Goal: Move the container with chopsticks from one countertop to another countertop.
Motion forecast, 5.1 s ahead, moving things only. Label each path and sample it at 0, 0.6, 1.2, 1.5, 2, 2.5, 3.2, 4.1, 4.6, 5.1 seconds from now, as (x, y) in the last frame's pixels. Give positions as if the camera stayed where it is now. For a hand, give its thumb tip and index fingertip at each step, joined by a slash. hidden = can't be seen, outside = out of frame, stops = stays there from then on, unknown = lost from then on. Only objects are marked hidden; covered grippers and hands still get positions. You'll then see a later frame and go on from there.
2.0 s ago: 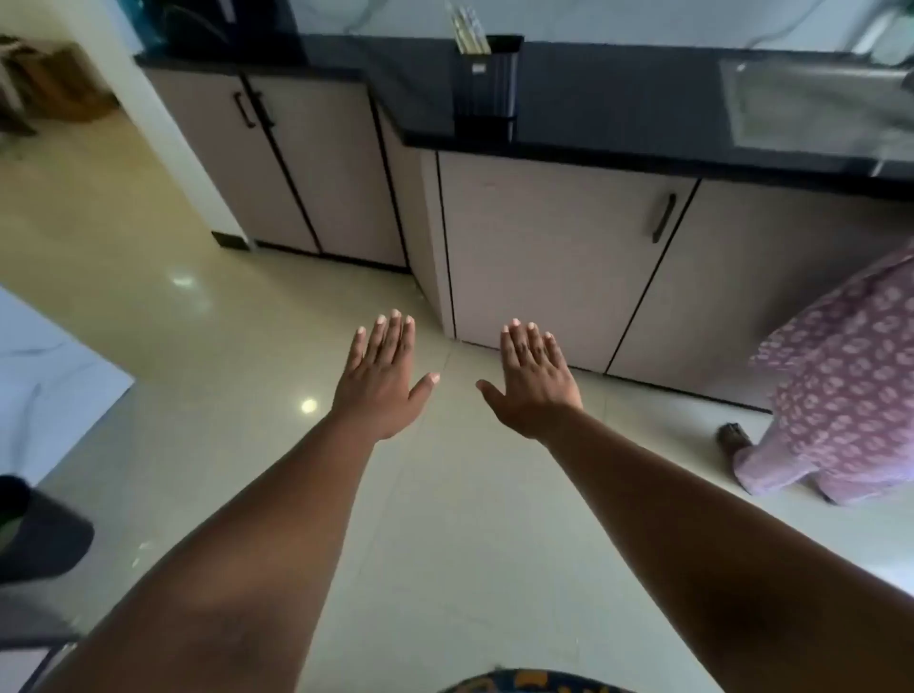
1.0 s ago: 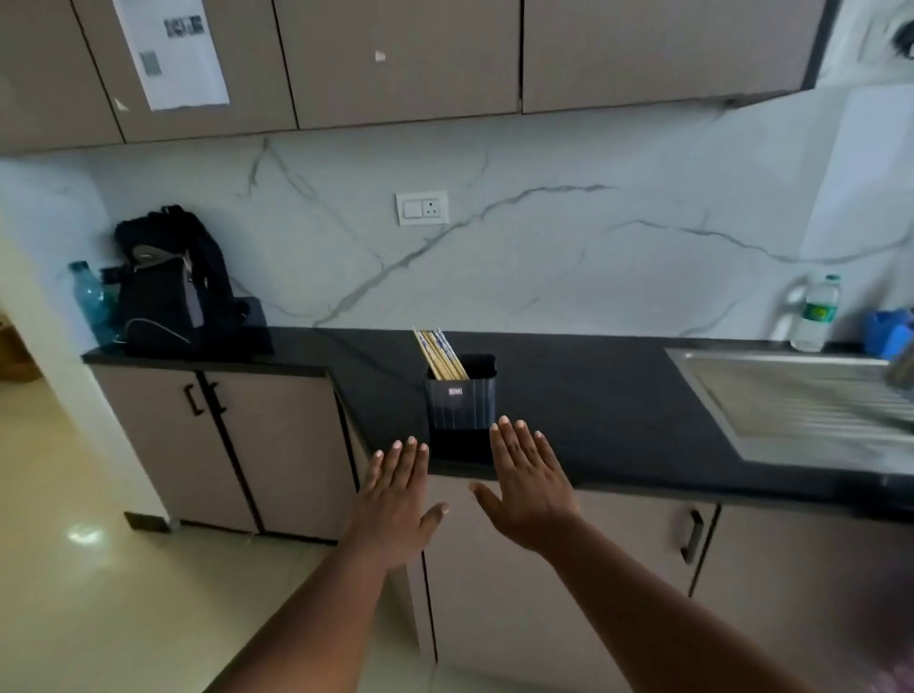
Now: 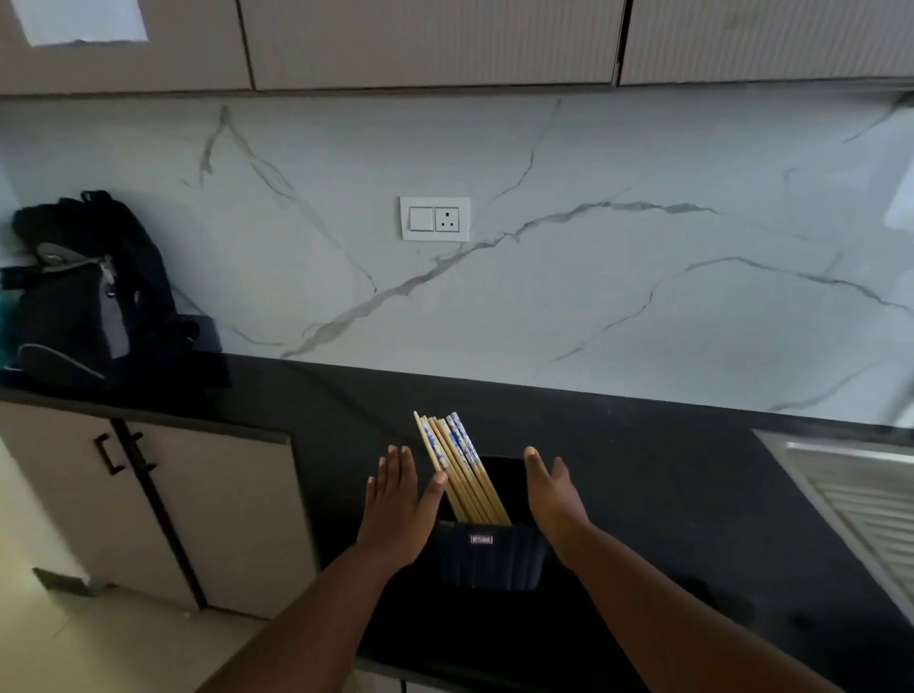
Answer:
dark ribbed plastic container: (490, 532) (480, 511) (452, 527) (400, 585) outside hidden hidden hidden hidden hidden
left hand: (438, 471)/(403, 443) (433, 466)/(447, 453) (389, 507)/(395, 493) (315, 584)/(338, 557) unknown
right hand: (530, 448)/(556, 456) (520, 455)/(503, 454) (480, 457)/(463, 462) (425, 511)/(402, 512) outside unknown

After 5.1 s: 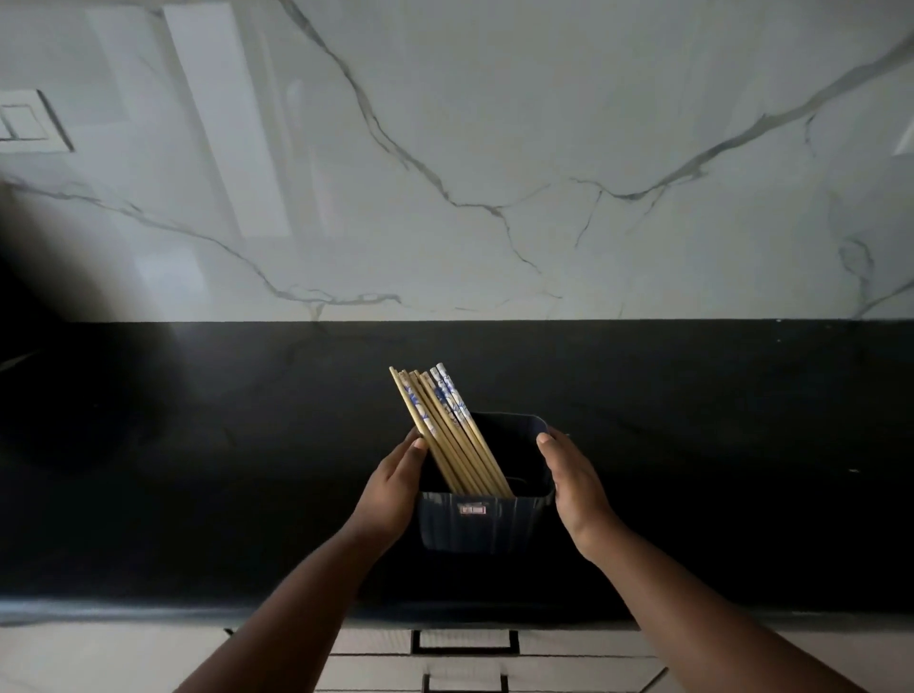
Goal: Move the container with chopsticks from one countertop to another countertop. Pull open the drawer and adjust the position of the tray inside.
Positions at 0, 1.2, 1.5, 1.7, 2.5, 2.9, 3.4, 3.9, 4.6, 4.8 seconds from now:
dark ribbed plastic container: (483, 490) (464, 494) stops
beige drawer with black handle: (464, 642) (464, 642) (461, 643) (462, 644) (476, 684) outside outside outside stops
left hand: (423, 440)/(438, 426) (394, 562)/(376, 501) (396, 559)/(378, 498) (396, 559)/(377, 496) (396, 558)/(377, 496) (396, 559)/(377, 497) (385, 565)/(350, 515) outside/(344, 616) outside outside
right hand: (536, 439)/(526, 424) outside/(467, 637) (486, 666)/(472, 642) (486, 664)/(477, 657) outside outside outside outside outside outside

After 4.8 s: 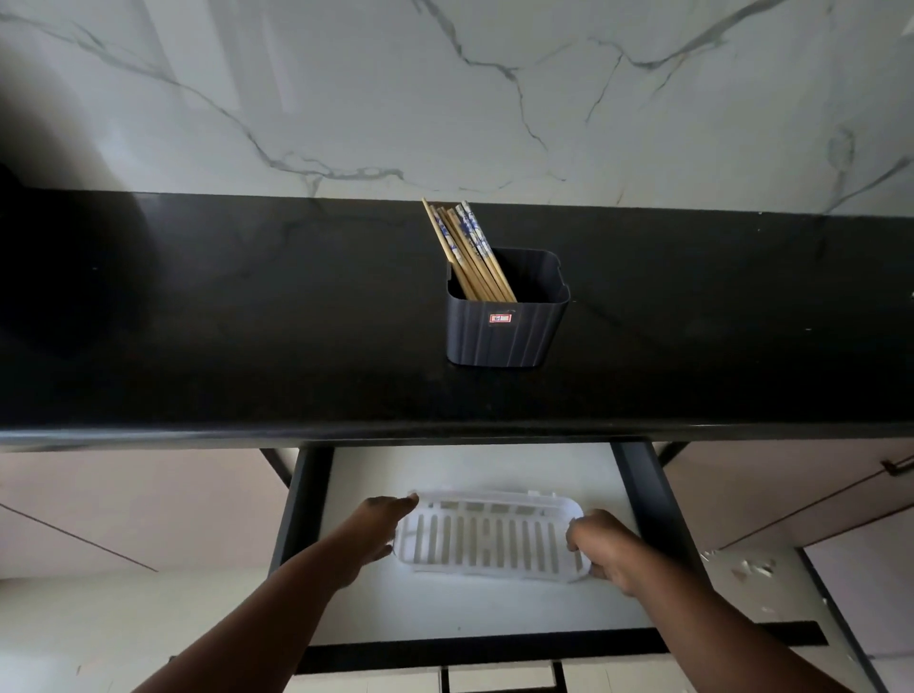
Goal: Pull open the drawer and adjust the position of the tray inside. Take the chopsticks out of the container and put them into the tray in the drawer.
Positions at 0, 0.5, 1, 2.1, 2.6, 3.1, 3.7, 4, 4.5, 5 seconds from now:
white slotted plastic tray: (491, 536) (488, 500) stops
pair of wooden chopsticks with blue pattern: hidden hidden (494, 249) (473, 280) (473, 280) (495, 127) (488, 160) (499, 111) (442, 84) (455, 287)
left hand: (417, 495)/(406, 505) (474, 453)/(477, 450) (441, 234)/(457, 265) (440, 296)/(424, 281) (441, 305)/(409, 275) (451, 206)/(495, 182) (497, 236)/(533, 230) (512, 194)/(552, 180) outside (465, 197)/(465, 209)
right hand: (578, 546)/(574, 531) (562, 443)/(551, 442) (568, 270)/(568, 281) (484, 292)/(487, 297) (470, 295)/(477, 295) (484, 100)/(484, 103) (469, 77)/(474, 109) (506, 66)/outside (423, 160)/(407, 137) (441, 310)/(433, 299)

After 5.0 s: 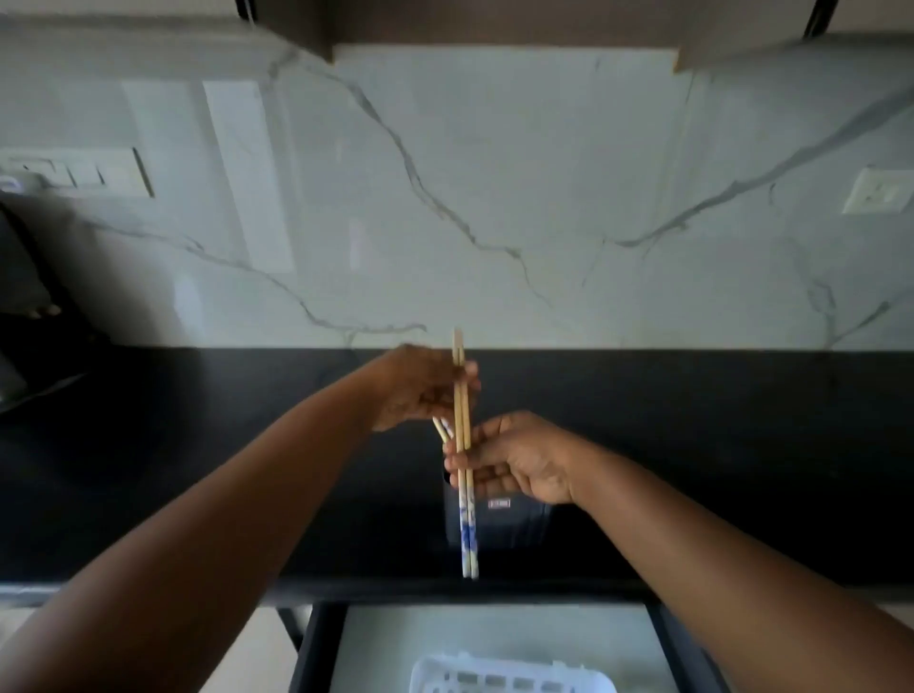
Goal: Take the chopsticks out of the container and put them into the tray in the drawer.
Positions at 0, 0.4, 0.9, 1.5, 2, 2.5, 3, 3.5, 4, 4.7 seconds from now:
pair of wooden chopsticks with blue pattern: (464, 454) (510, 635) outside stops
pair of wooden chopsticks with blue pattern: hidden hidden hidden hidden hidden (473, 431) (476, 436) (517, 379) (478, 340) (456, 342)
left hand: (474, 370)/(474, 377) (426, 473)/(398, 430) (416, 512)/(381, 474) (417, 511)/(382, 472) (418, 510)/(383, 470) (417, 511)/(383, 470) (417, 507)/(383, 468) (415, 503)/(382, 472) (499, 352)/(504, 338) (460, 343)/(473, 319)
right hand: (454, 469)/(447, 457) (532, 647)/(533, 659) outside outside (514, 690)/(506, 689) (482, 426)/(485, 423) (475, 448)/(478, 439) (513, 363)/(510, 365) (479, 303)/(471, 308) (493, 337)/(457, 329)

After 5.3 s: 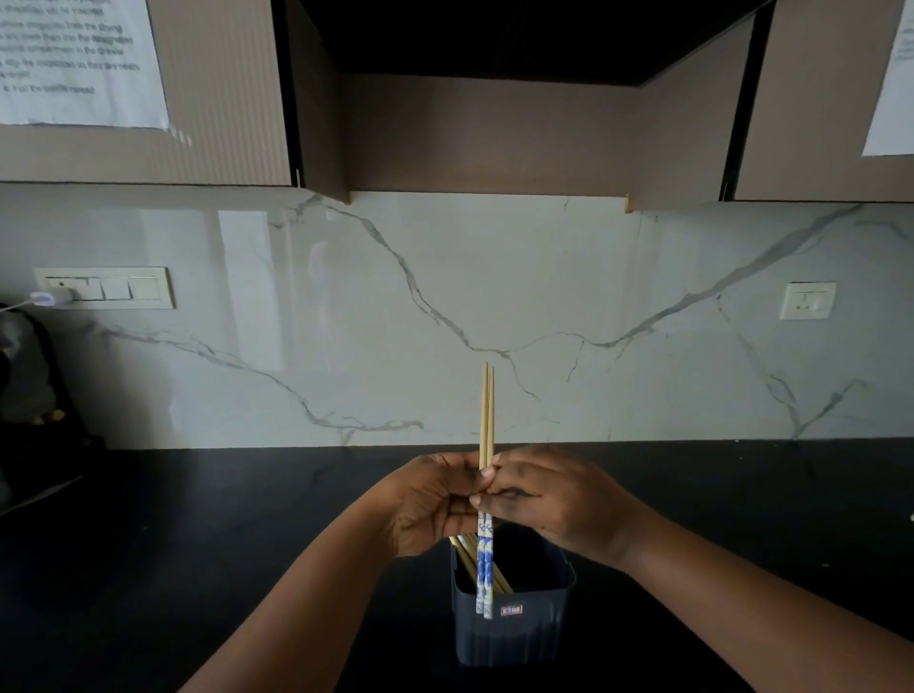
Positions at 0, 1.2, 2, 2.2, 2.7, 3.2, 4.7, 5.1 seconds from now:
pair of wooden chopsticks with blue pattern: (486, 490) outside outside outside outside outside stops
pair of wooden chopsticks with blue pattern: hidden hidden hidden hidden hidden (471, 532) (509, 503) (515, 468)
left hand: (497, 482)/(513, 475) (430, 642)/(405, 597) (430, 636)/(404, 591) (431, 635)/(405, 591) (431, 636)/(405, 592) (430, 637)/(405, 592) (430, 633)/(403, 586) (420, 475)/(413, 456)
right hand: (502, 497)/(476, 493) outside outside outside outside outside (502, 497)/(503, 496) (510, 447)/(505, 446)

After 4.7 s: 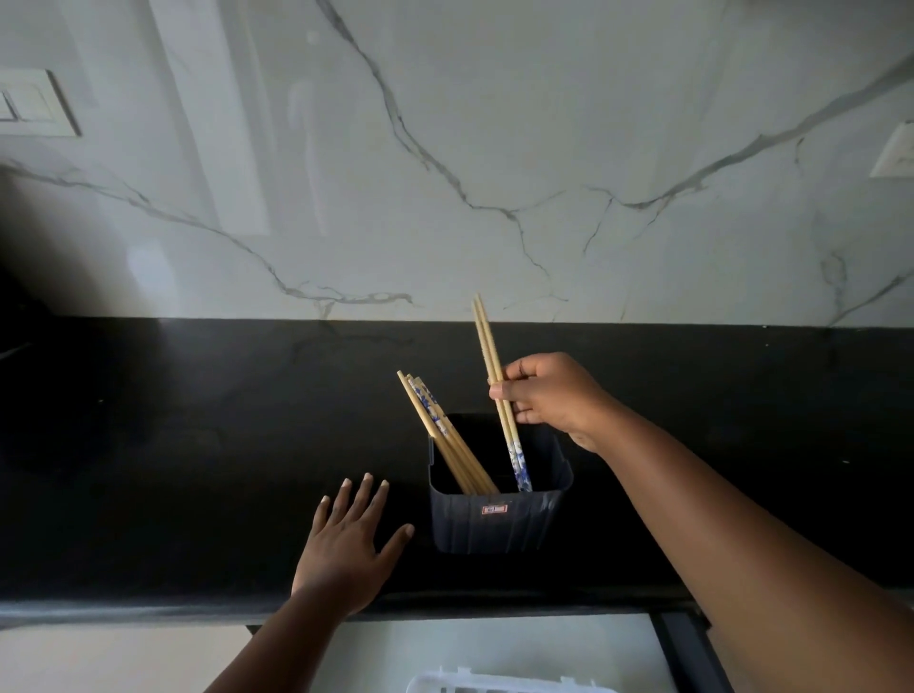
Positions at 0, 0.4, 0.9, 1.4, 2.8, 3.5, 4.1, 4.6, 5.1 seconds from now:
pair of wooden chopsticks with blue pattern: (501, 394) (510, 356) (469, 428) (472, 433) outside outside hidden hidden hidden
left hand: (406, 523)/(379, 473) (383, 363)/(376, 338) (477, 339)/(488, 348) (477, 339)/(488, 341) (396, 521)/(366, 474) (398, 521)/(367, 474) (397, 517)/(363, 470) stops
right hand: (493, 389)/(493, 387) (504, 330)/(499, 328) (453, 400)/(450, 394) (454, 412)/(455, 405) outside outside (476, 466)/(474, 468) (455, 448)/(452, 444) (463, 438)/(462, 438)

